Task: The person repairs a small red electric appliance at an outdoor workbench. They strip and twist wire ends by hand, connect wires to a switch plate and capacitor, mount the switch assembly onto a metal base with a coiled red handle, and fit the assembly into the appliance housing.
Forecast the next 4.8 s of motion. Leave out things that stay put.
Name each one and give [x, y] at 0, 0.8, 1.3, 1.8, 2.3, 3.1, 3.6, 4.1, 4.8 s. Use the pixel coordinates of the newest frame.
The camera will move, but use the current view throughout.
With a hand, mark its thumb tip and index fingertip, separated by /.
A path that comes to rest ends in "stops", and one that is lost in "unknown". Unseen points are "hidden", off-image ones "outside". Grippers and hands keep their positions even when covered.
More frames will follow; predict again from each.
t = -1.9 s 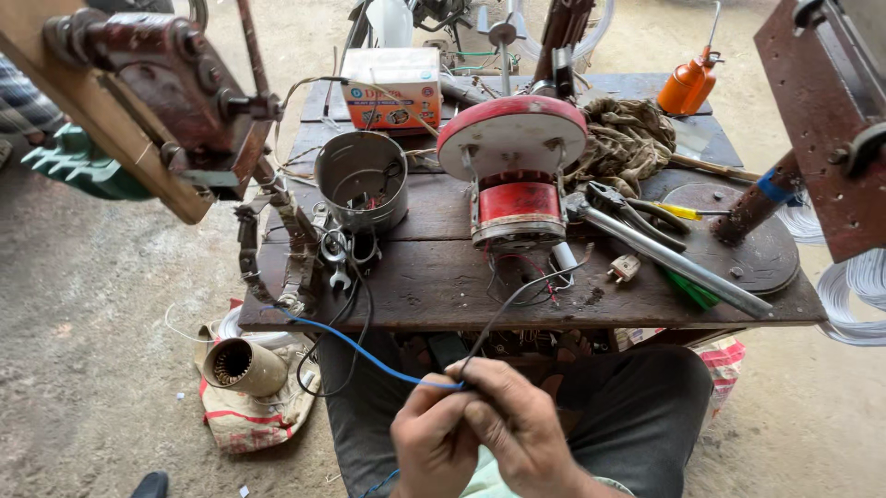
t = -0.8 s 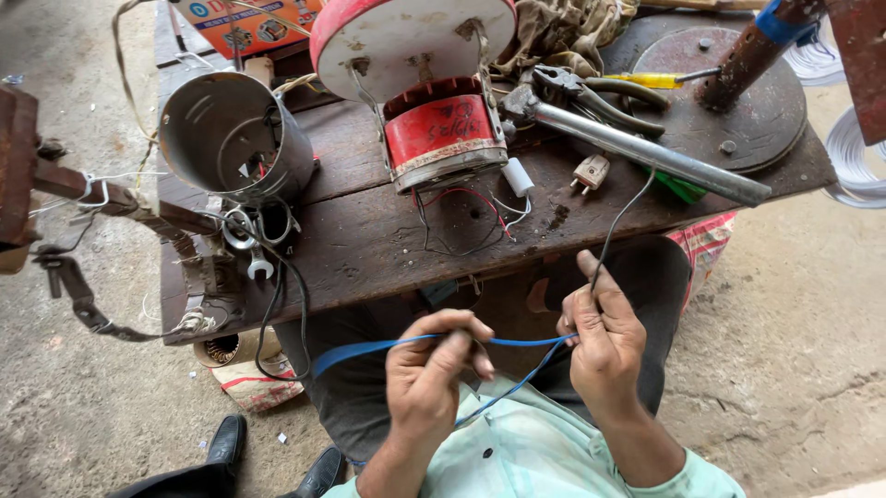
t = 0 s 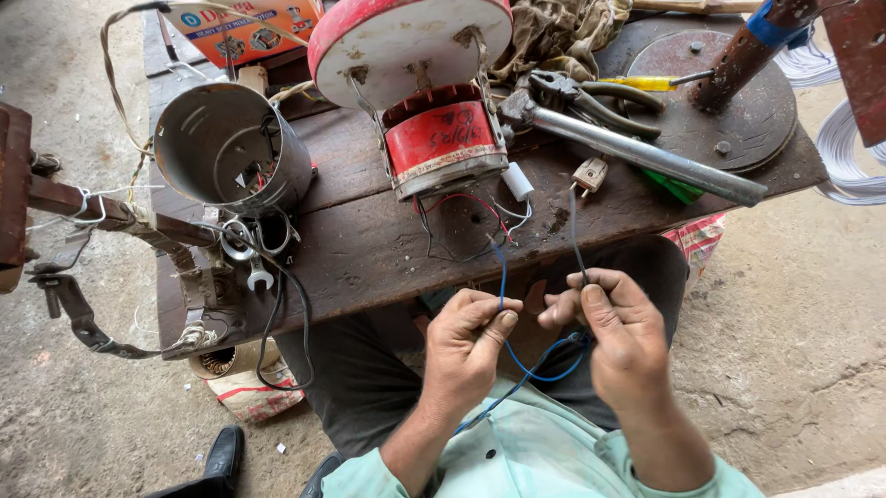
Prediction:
blue and black twisted wire: [565, 340] [539, 333] [591, 324] [588, 307] [579, 307] [607, 270] [580, 270] [579, 274] [588, 275]
left hand: [511, 313]/[515, 305] [547, 315]/[538, 306] [428, 202]/[375, 109] [415, 172]/[359, 85] [365, 47]/outside [340, 55]/[330, 41] [335, 66]/[329, 34] [336, 64]/[329, 47] [340, 64]/[327, 52]
right hand: [593, 294]/[576, 285] [544, 299]/[544, 293] [612, 271]/[626, 251] [598, 253]/[619, 240] [576, 258]/[594, 242] [613, 219]/[623, 200] [596, 216]/[605, 204] [588, 224]/[599, 213] [595, 232]/[609, 213]

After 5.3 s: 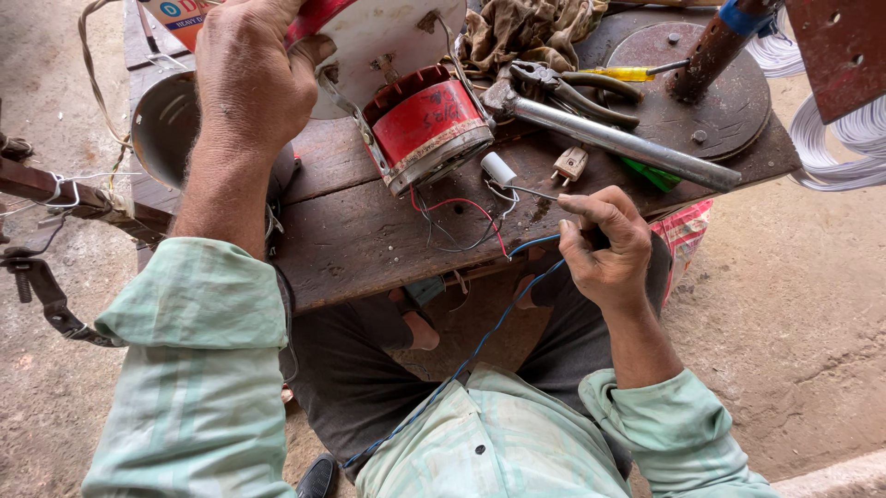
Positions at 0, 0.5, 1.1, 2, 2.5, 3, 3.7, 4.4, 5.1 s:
blue and black twisted wire: [561, 263] [560, 261] [560, 258] [562, 256] [562, 261] [563, 266] [550, 305] [537, 371] [540, 350]
red motor with round base: [415, 97] [416, 96] [414, 97] [415, 96] [413, 92] [414, 93] [418, 118] stops
left hand: [317, 42]/outside [315, 42]/outside [321, 42]/[315, 7] [323, 40]/[319, 2] [310, 13]/outside [342, 61]/outside [543, 342]/[560, 320] [480, 335]/[490, 348] [476, 339]/[488, 353]
right hand: [564, 222]/[563, 204] [562, 219]/[558, 197] [563, 214]/[558, 193] [563, 209]/[554, 183] unknown

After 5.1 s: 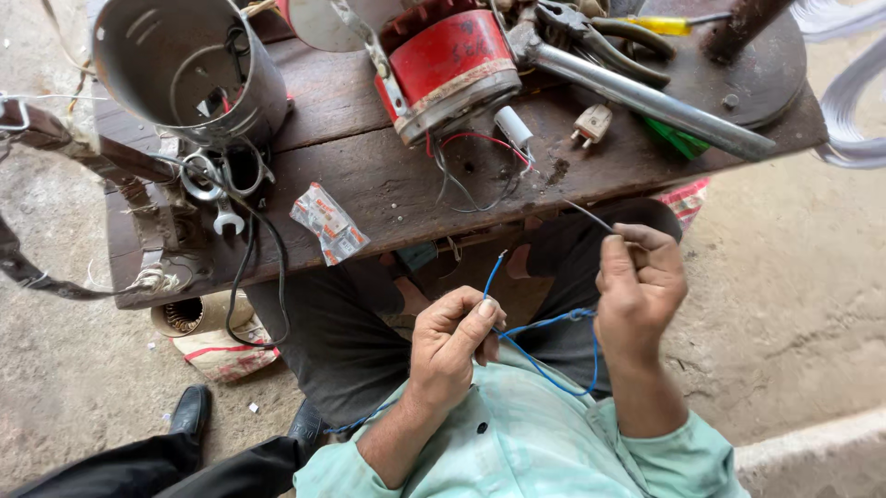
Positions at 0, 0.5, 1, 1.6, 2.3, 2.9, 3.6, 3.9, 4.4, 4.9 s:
blue and black twisted wire: [551, 321] [522, 316] hidden hidden [383, 399] stops
left hand: [485, 307]/[496, 322] [468, 349]/[451, 333] [437, 330]/[435, 326] [470, 334]/[459, 328] [422, 310]/[421, 306] [377, 326]/[373, 320] [373, 324]/[367, 319] [296, 274]/[276, 264] [336, 240]/[324, 230] [300, 231]/[297, 216]
right hand: [610, 242]/[615, 237] [530, 248]/[528, 246] [519, 239]/[521, 230] [528, 271]/[525, 266] [542, 289]/[540, 283] [535, 291]/[534, 284] [534, 298]/[535, 290] [508, 289]/[508, 278] [375, 264]/[354, 212] [356, 237]/[336, 192]

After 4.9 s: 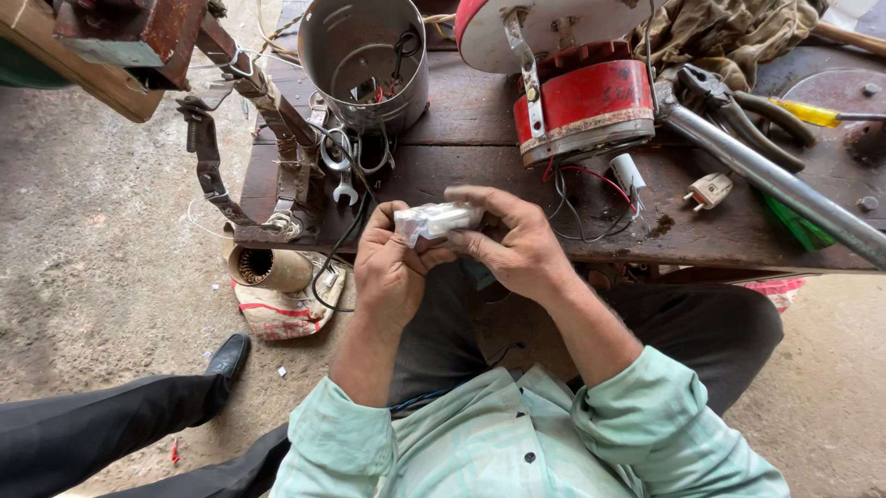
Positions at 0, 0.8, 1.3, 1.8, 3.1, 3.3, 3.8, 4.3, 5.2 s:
small plastic packet: [436, 221] [433, 208] [440, 220] [534, 130] [796, 122] [799, 130] [801, 138] stops
white switch: [443, 219] [439, 208] [438, 222] [426, 225] [389, 166] [397, 167] [450, 201] [463, 219] [473, 222]
left hand: [403, 221]/[405, 206] [399, 216]/[433, 196] [400, 214]/[441, 199] [399, 209]/[440, 202] [370, 138]/[401, 143] [351, 139]/[402, 142] [443, 223]/[433, 138] [451, 240]/[440, 142] [457, 205]/[473, 198]
right hand: [455, 239]/[448, 194] [453, 202]/[446, 180] [445, 198]/[437, 181] [589, 103]/[587, 97] [851, 109]/[855, 111] [874, 114]/outside [470, 234]/[479, 175] [479, 234]/[480, 203] [489, 231]/[496, 212]

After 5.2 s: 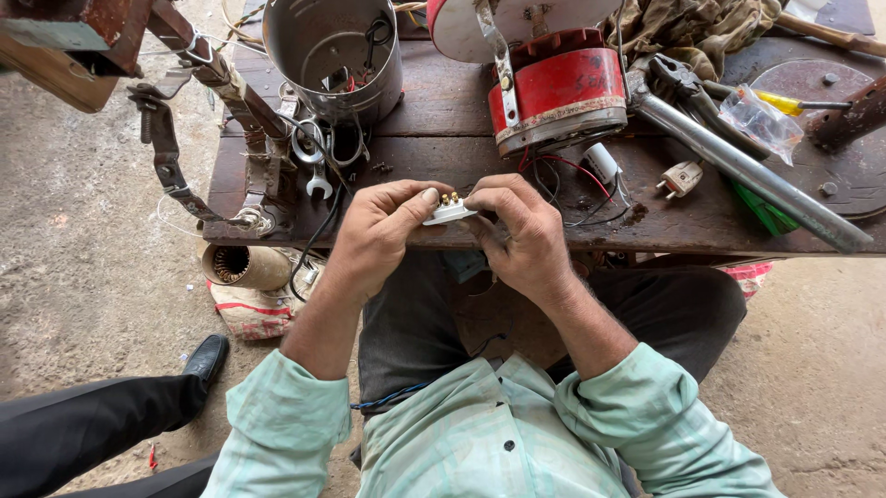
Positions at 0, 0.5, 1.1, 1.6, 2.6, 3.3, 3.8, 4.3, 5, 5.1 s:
left hand: [432, 195]/[449, 188] [431, 190]/[442, 192] [453, 195]/[451, 197] [456, 193]/[450, 195] [444, 177]/[446, 182] [447, 178]/[445, 179] [456, 192]/[448, 191] [460, 195]/[457, 195] [458, 178]/[444, 173] [424, 140]/[409, 128]
right hand: [465, 221]/[471, 201] [477, 221]/[470, 205] [480, 221]/[473, 205] [476, 219]/[475, 203] [482, 214]/[479, 200] [481, 213]/[480, 200] [481, 217]/[475, 201] [480, 222]/[470, 204] [483, 219]/[476, 203] [485, 208]/[483, 196]

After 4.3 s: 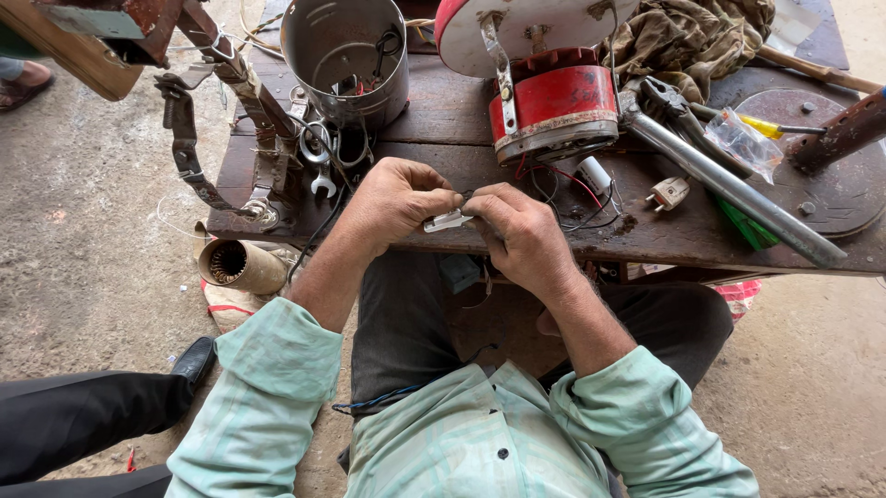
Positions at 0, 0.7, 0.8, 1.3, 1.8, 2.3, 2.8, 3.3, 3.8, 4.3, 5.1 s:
white switch: [447, 220] [449, 217] [460, 206] [468, 193] [541, 165] [415, 253] [383, 190] [509, 140] [502, 134] [513, 164] [430, 194]
metal housing with red coiled handle: [345, 62] [345, 62] [345, 62] [361, 49] [408, 124] [363, 114] [321, 104] [418, 187] [437, 209] [421, 194] [410, 191]
left hand: [460, 199]/[456, 200] [458, 181]/[445, 177] [428, 143]/[413, 132] [363, 115]/[381, 111] [394, 212]/[393, 204] [372, 187]/[370, 179] [344, 181]/[333, 176] [432, 269]/[446, 247] [352, 222]/[370, 192] [448, 266]/[396, 212] [445, 234]/[411, 187]
right hand: [478, 225]/[469, 206] [481, 222]/[475, 206] [483, 212]/[482, 199] [486, 206]/[490, 194] [556, 174]/[562, 158] [438, 249]/[436, 241] [397, 191]/[385, 180] [528, 164]/[535, 149] [514, 158]/[518, 152] [526, 184]/[522, 178] [434, 175]/[430, 158]

